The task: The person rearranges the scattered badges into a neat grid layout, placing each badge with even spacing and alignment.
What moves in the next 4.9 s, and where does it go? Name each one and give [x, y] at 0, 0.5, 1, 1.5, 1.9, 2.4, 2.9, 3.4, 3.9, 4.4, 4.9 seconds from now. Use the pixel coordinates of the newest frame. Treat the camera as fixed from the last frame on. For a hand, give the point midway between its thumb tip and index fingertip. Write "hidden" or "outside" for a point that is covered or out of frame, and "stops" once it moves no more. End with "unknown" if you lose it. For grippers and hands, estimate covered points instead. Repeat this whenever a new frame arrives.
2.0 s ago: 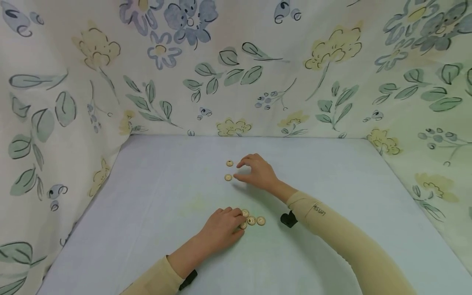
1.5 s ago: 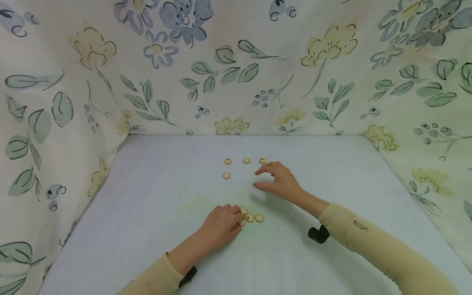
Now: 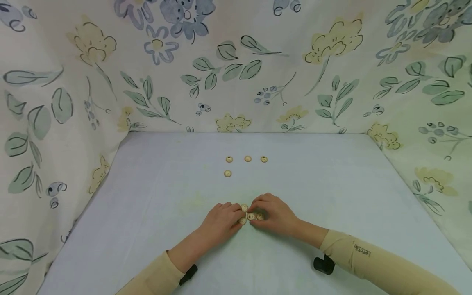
round gold badge with dark mark: [251, 216] [253, 217] [253, 217] [253, 212] [252, 188] [247, 173] stops
right hand: [249, 219] [251, 221] [253, 220] [253, 215] [251, 190] [246, 174] [247, 174] [247, 175] [247, 175] [253, 172] [264, 185]

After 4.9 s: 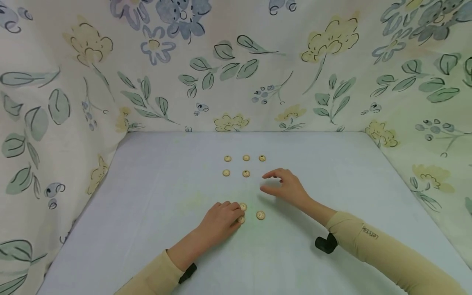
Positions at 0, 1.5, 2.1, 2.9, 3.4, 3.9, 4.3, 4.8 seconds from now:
round gold badge: [260, 215] [261, 215] [261, 215] [261, 213] [263, 200] [265, 180] [264, 173] [264, 174]
right hand: [262, 184] [261, 217] [261, 217] [261, 216] [263, 203] [265, 181] [264, 175] [264, 175]

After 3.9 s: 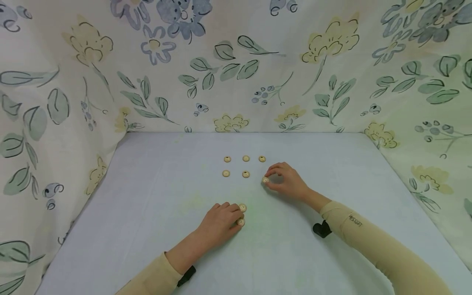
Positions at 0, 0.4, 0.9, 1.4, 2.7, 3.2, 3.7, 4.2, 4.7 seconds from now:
right hand: [266, 182] [264, 175] [264, 176] [265, 176] [262, 200] [257, 213] [245, 210] [241, 210] [250, 210]

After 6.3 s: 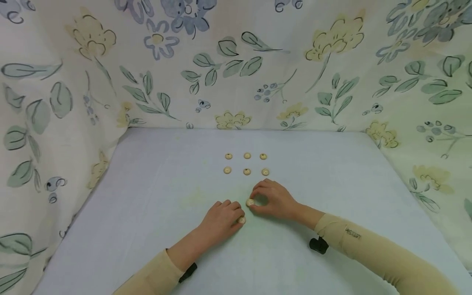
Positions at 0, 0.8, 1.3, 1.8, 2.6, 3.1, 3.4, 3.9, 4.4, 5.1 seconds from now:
round gold badge: [250, 202] [226, 185] stops
left hand: [241, 221] [240, 221] [240, 221] [241, 221] [242, 221] [243, 221] [244, 222] [239, 213] stops
right hand: [251, 204] [226, 187] [225, 188] [227, 188] [255, 198] [254, 206] [255, 206] [249, 209] [245, 219] [242, 221]

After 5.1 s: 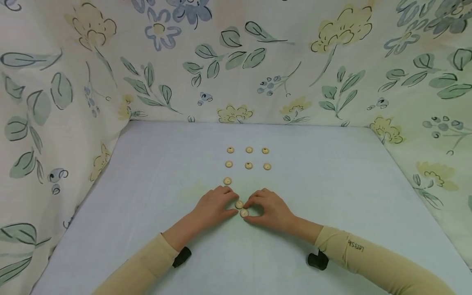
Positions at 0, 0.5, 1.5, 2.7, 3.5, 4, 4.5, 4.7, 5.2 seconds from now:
round gold badge: [244, 213] [244, 213] [251, 186] [248, 183] stops
round gold badge: [239, 205] [239, 205] [239, 205] [239, 207] [239, 206] [238, 207] [238, 208] [238, 208] [252, 200]
left hand: [237, 208] [239, 207] [239, 208] [238, 209] [239, 209] [238, 208] [237, 209] [237, 210] [250, 201]
right hand: [244, 215] [244, 215] [251, 187] [250, 185] [258, 188] [269, 193] [276, 206] [278, 206] [281, 203]

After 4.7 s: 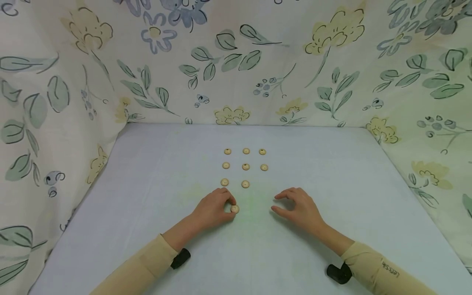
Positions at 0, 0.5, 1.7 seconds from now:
round gold badge: [235, 209] [248, 200] [265, 184]
left hand: [234, 211] [247, 202] [265, 185]

